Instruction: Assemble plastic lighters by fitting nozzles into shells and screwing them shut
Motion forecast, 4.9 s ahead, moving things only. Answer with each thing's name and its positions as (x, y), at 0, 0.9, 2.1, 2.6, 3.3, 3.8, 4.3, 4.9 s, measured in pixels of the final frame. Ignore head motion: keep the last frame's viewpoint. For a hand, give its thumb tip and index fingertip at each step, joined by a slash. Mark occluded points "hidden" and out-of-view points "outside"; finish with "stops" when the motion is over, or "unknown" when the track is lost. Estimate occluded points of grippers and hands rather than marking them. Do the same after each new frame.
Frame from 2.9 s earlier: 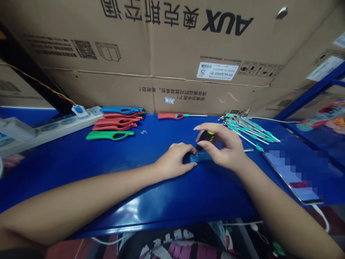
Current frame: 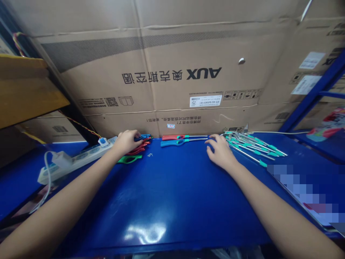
blue lighter shell half: hidden hidden (184, 172) (181, 168) (182, 165) (183, 164) (185, 164) (174, 165)
left hand: (142, 140)/(140, 138) (138, 143)/(138, 143) (184, 181)/(191, 171) (179, 176)/(180, 167) (177, 173)/(178, 161) (178, 172)/(178, 165) (174, 173)/(181, 169) (180, 180)/(185, 172)
right hand: (208, 147)/(205, 144) (195, 159)/(190, 156) (201, 174)/(196, 178) (195, 177)/(198, 173) (198, 164)/(205, 169) (195, 175)/(208, 175) (194, 172)/(194, 171) (242, 154)/(242, 151)

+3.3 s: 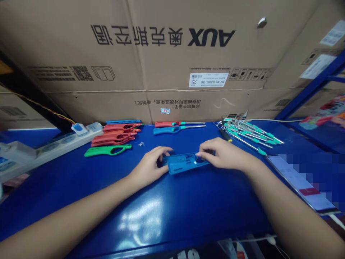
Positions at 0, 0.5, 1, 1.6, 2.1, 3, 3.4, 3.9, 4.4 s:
blue lighter shell half: (181, 158) (181, 156) (183, 155) (170, 157) stops
blue lighter shell half: (186, 165) (184, 170) (186, 168) (188, 167) (187, 167) (187, 167) (175, 168) (172, 171) (172, 171)
metal nozzle with green tip and wires: hidden hidden hidden hidden hidden (240, 127) (214, 130) (192, 152) (192, 151)
left hand: (174, 164)/(174, 152) (174, 163)/(175, 155) (169, 165)/(177, 161) (177, 173)/(182, 163) (177, 172)/(180, 164) (177, 172)/(180, 165) (164, 175)/(168, 169) (163, 160)/(161, 150) (164, 166)/(164, 151)
right hand: (197, 154)/(205, 160) (193, 166)/(208, 166) (192, 163)/(192, 161) (241, 142)/(240, 139) (239, 131)/(236, 124) (230, 125)/(231, 129) (206, 134)/(208, 135) (190, 155)/(189, 154) (193, 154)/(189, 152)

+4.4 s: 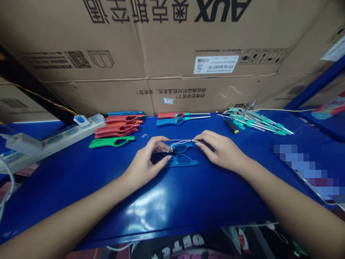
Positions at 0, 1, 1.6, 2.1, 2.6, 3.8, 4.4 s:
metal nozzle with green tip and wires: (197, 142) (198, 161) (197, 160) (197, 160) (204, 166) (199, 162) (199, 162)
left hand: (169, 157)/(168, 142) (170, 158)/(175, 155) (170, 159)/(176, 156) (171, 159)/(176, 157) (172, 162)/(177, 159) stops
right hand: (198, 144)/(193, 143) (201, 160)/(199, 162) (199, 159)/(201, 163) (199, 161)/(203, 165) (187, 171)/(184, 168) (189, 166)/(186, 166) (188, 165)/(185, 167)

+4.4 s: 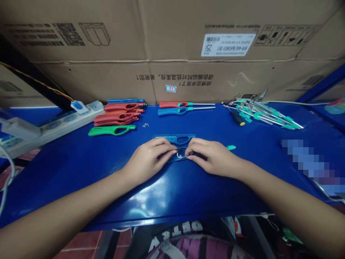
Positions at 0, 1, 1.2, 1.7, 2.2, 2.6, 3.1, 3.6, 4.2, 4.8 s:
metal nozzle with green tip and wires: (202, 153) (203, 153) (203, 152) (203, 152) (203, 152) (206, 153) (207, 153) (209, 157) stops
left hand: (175, 152)/(179, 150) (176, 154)/(179, 152) (176, 154)/(179, 153) (175, 163)/(177, 154) (173, 163)/(179, 154) (177, 164)/(184, 154) (177, 164)/(185, 155) (177, 165)/(184, 154) (178, 166)/(183, 158) (178, 167)/(182, 159)

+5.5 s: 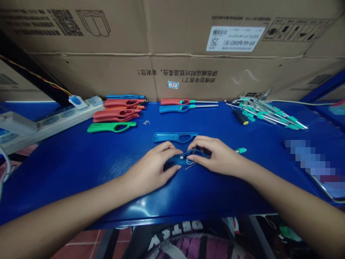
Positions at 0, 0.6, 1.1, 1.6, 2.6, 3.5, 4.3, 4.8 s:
blue lighter shell half: (180, 158) (181, 156) (182, 155) (182, 157) (179, 154) (184, 150) stops
metal nozzle with green tip and wires: (211, 155) (212, 156) (211, 154) (211, 155) (204, 156) (205, 151) (211, 149) (215, 151)
left hand: (179, 166)/(185, 155) (184, 159)/(186, 160) (183, 159)/(186, 159) (185, 159)/(187, 160) (179, 154)/(178, 156) (178, 160)/(184, 156) (175, 163)/(183, 157) (175, 163)/(184, 159)
right hand: (189, 156)/(188, 152) (187, 157)/(189, 155) (193, 158)/(193, 155) (189, 158)/(194, 162) (201, 158)/(204, 156) (197, 156)/(195, 153) (211, 133)/(207, 131) unknown

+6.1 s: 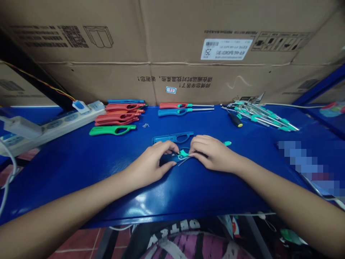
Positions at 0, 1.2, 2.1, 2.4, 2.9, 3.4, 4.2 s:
blue lighter shell half: (176, 156) (172, 158) (176, 156) (176, 155) (176, 155) (175, 155) (183, 154)
metal nozzle with green tip and wires: (206, 150) (205, 150) (207, 151) (207, 151) (207, 150) (209, 146) (216, 146)
left hand: (175, 162)/(179, 154) (176, 164)/(180, 147) (181, 159)/(181, 158) (180, 158)/(181, 158) (177, 158)/(180, 158) (178, 161)/(184, 149) (175, 163)/(188, 154)
right hand: (191, 154)/(192, 157) (190, 157)/(188, 160) (188, 161)/(182, 152) (189, 161)/(181, 154) (190, 159)/(182, 153) (192, 155)/(182, 144) (191, 158)/(190, 156)

